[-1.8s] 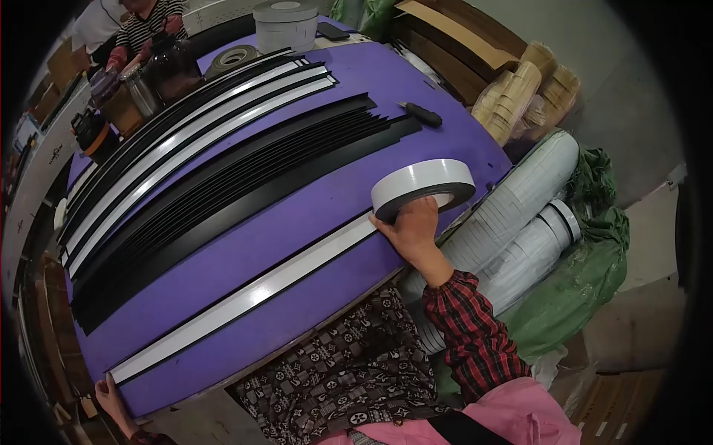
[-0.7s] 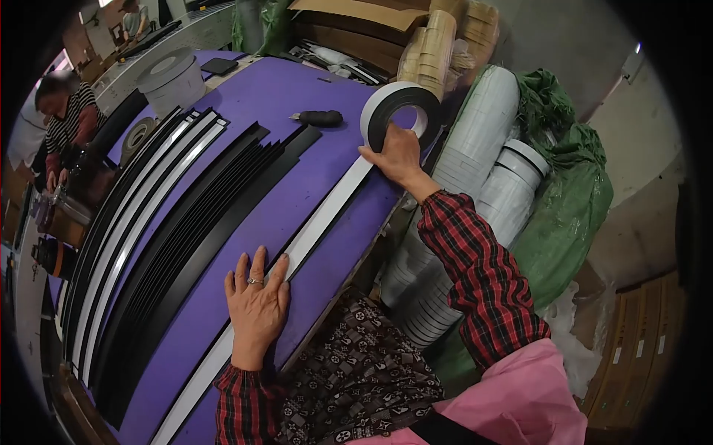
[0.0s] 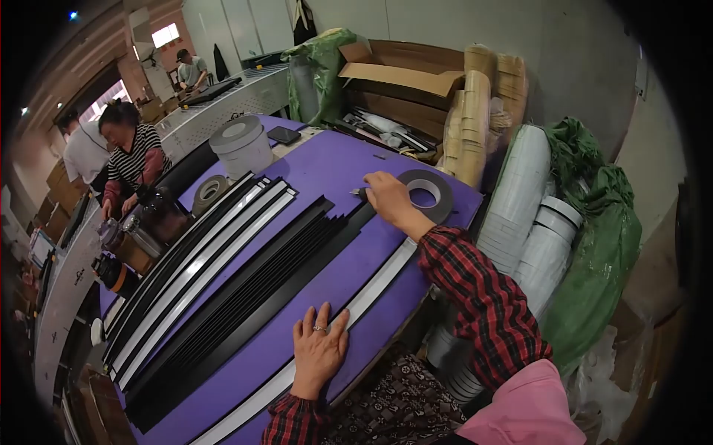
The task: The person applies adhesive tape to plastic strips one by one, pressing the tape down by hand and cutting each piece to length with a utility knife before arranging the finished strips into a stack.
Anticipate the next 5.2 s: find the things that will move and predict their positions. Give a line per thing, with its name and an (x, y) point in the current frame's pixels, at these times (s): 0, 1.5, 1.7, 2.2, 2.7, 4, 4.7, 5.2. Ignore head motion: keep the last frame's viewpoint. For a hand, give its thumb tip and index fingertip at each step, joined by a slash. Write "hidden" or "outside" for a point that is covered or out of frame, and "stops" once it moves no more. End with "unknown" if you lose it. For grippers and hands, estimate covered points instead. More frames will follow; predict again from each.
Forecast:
roll of white-backed adhesive tape: (423, 196) (423, 196) (426, 196) (463, 166) (410, 237) (408, 224) (408, 231) (388, 180)
black utility knife: (365, 194) (363, 211) stops
long black plastic strip: (334, 330) (279, 384) (277, 384) (276, 387) (259, 400) (186, 329) (196, 290) hidden
left hand: (344, 332)/(345, 312) (343, 332)/(341, 311) (341, 333)/(339, 311) (341, 333)/(340, 313) (289, 393)/(282, 373) (157, 373)/(156, 374) (192, 308)/(186, 302) (220, 350)/(199, 336)
right hand: (369, 191)/(367, 181) (371, 208)/(369, 184) (380, 214)/(387, 183) (442, 175)/(462, 169) (401, 278)/(404, 251) (391, 270)/(396, 251) (384, 272)/(390, 248) (368, 214)/(378, 195)

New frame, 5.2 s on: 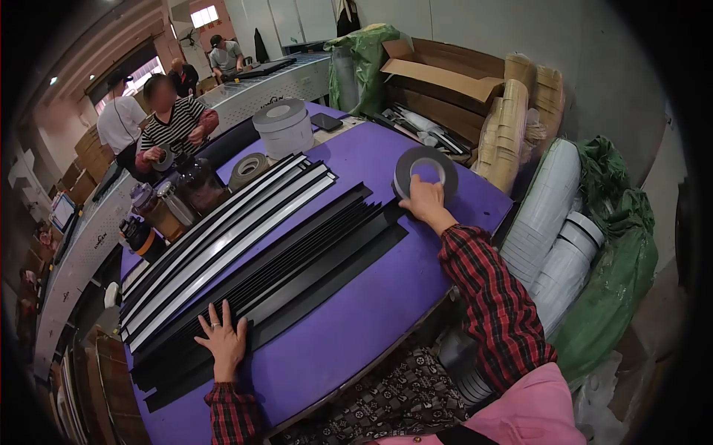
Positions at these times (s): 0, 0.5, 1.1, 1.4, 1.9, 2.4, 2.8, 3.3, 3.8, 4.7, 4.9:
roll of white-backed adhesive tape: (426, 176) (423, 169) (430, 179) (344, 281) (399, 276) (434, 236) (418, 237) (407, 243) (402, 254) (448, 197) (463, 198)
long black plastic strip: (296, 310) (297, 334) (287, 341) (280, 353) (280, 353) (280, 353) (276, 356) (284, 354) (292, 342) (319, 324) (317, 324)
long black plastic strip: (289, 297) (286, 317) (282, 322) stops
left hand: (244, 319)/(224, 304) (234, 345)/(230, 340) (218, 357)/(215, 353) (288, 357)/(286, 341) (223, 398)/(225, 400) (148, 418)/(151, 421) (152, 415)/(152, 416) (150, 417)/(151, 419) (186, 372)/(178, 362) (362, 299)/(366, 280) (369, 289)/(370, 274)
right hand: (404, 205)/(416, 187) (418, 196)/(417, 180) (435, 176)/(417, 172) (339, 311)/(328, 275) (432, 286)/(399, 261) (393, 270)/(402, 256) (378, 270)/(391, 254) (365, 277)/(383, 267) (358, 285)/(376, 263) (423, 226)/(435, 205) (428, 221)/(447, 199)

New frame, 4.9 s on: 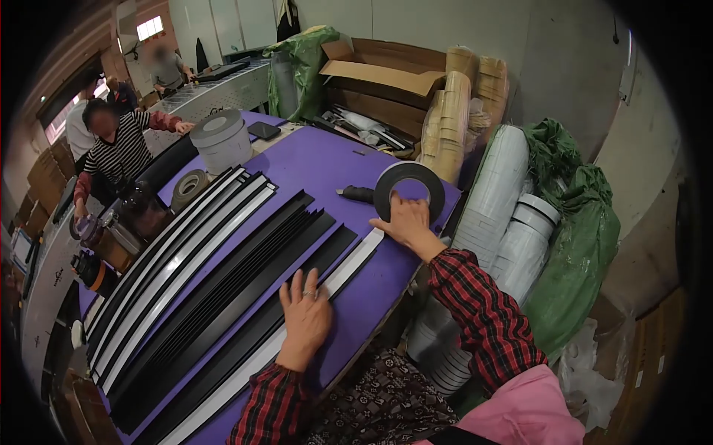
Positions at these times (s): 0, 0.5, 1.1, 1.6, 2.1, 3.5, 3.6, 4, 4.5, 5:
roll of white-backed adhesive tape: (409, 195) (405, 198) (405, 198) (405, 198) (402, 198) (377, 229) (376, 230) (393, 209) (387, 222) (385, 220)
black utility knife: (358, 194) (347, 194) (372, 245) (347, 200) (347, 206) stops
long black plastic strip: (278, 339) (285, 341) (281, 345) (272, 359) (266, 353) (246, 367) (250, 373) (221, 343) (152, 260) hidden
left hand: (322, 301)/(321, 285) (366, 272)/(359, 251) (359, 271)/(358, 259) (358, 273)/(358, 258) (363, 273)/(363, 258) outside (160, 432)/(151, 427) (156, 384)/(153, 383) (117, 292)/(113, 284) (206, 336)/(191, 319)
right hand: (374, 222)/(392, 197) (348, 190)/(351, 189) (374, 254)/(380, 245) (340, 201)/(346, 191) (375, 217)/(394, 207) (373, 258)/(371, 236) (371, 262)/(369, 243) (377, 245)/(388, 222) (375, 254)/(376, 233) (370, 252)/(375, 236)

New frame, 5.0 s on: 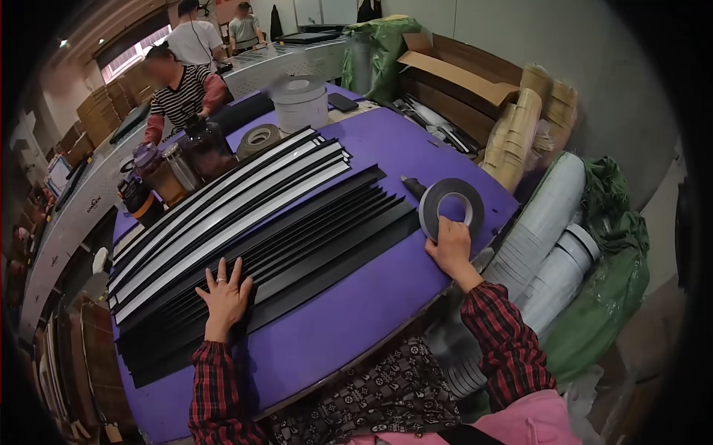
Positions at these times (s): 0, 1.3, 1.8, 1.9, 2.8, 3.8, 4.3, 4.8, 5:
roll of white-backed adhesive tape: (451, 210) (472, 258) (421, 248) (418, 249) (412, 253) (471, 188) (458, 195) stops
black utility knife: (413, 187) (413, 187) (413, 187) (413, 187) (413, 187) (413, 187) (440, 185) (446, 234) (458, 228)
long black plastic strip: (299, 294) (265, 359) (249, 361) (251, 361) (310, 327) (321, 320) (317, 328) stops
long black plastic strip: (290, 279) (290, 313) stops
long black plastic strip: (282, 268) (275, 299) stops
left hand: (251, 281)/(239, 262) (157, 414)/(158, 412) (142, 404)/(144, 405) (143, 404)/(144, 405) (304, 324)/(303, 317) (379, 290)/(385, 272) stops
right hand: (432, 237)/(440, 222) (486, 250)/(470, 229) (391, 267)/(403, 257) (387, 269)/(400, 259) (376, 278)/(390, 243) (447, 206)/(461, 187) (440, 189)/(442, 178) (449, 245)/(455, 240) (457, 234)/(459, 227)

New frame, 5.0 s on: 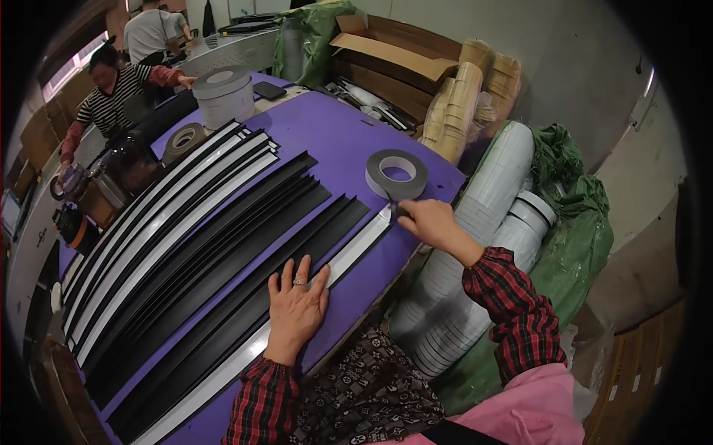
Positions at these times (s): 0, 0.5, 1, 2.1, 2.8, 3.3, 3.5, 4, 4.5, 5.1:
black utility knife: (402, 210) (345, 183) stops
long black plastic strip: (267, 336) (259, 341) (251, 345) stops
right hand: (402, 217)/(403, 208) (366, 173)/(369, 158) outside unknown

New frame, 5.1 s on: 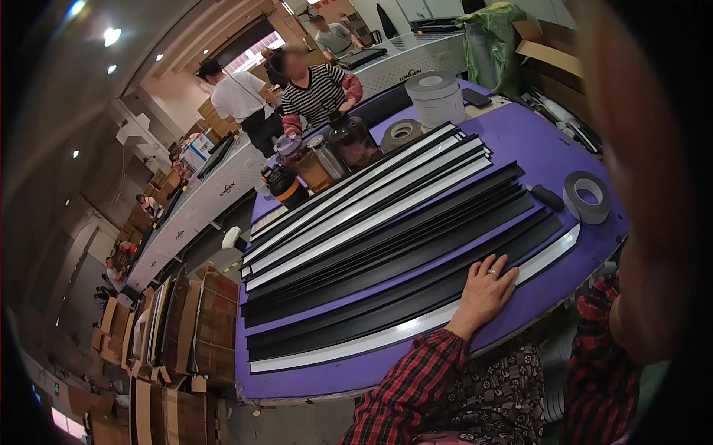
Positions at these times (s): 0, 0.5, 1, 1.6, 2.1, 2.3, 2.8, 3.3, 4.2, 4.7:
roll of white-backed adhesive tape: (587, 197) (587, 197) (587, 197) (587, 197) (586, 194) (603, 184) (579, 226) (577, 224) (572, 166) (574, 162)
long black plastic strip: (423, 323) (423, 323) (423, 323) (423, 323) (445, 316) (445, 313) (392, 334) (392, 329) (393, 250) (352, 183)
left hand: (510, 287)/(514, 269) (508, 286)/(511, 269) (509, 286)/(513, 271) (511, 286)/(513, 271) (511, 284)/(514, 270) (511, 286)/(516, 271) (472, 318)/(472, 301) (260, 371)/(256, 364) (307, 286)/(307, 283) (350, 227)/(348, 217)
right hand: (638, 315)/(589, 222) (646, 306)/(590, 214) (662, 331)/(664, 295) unknown

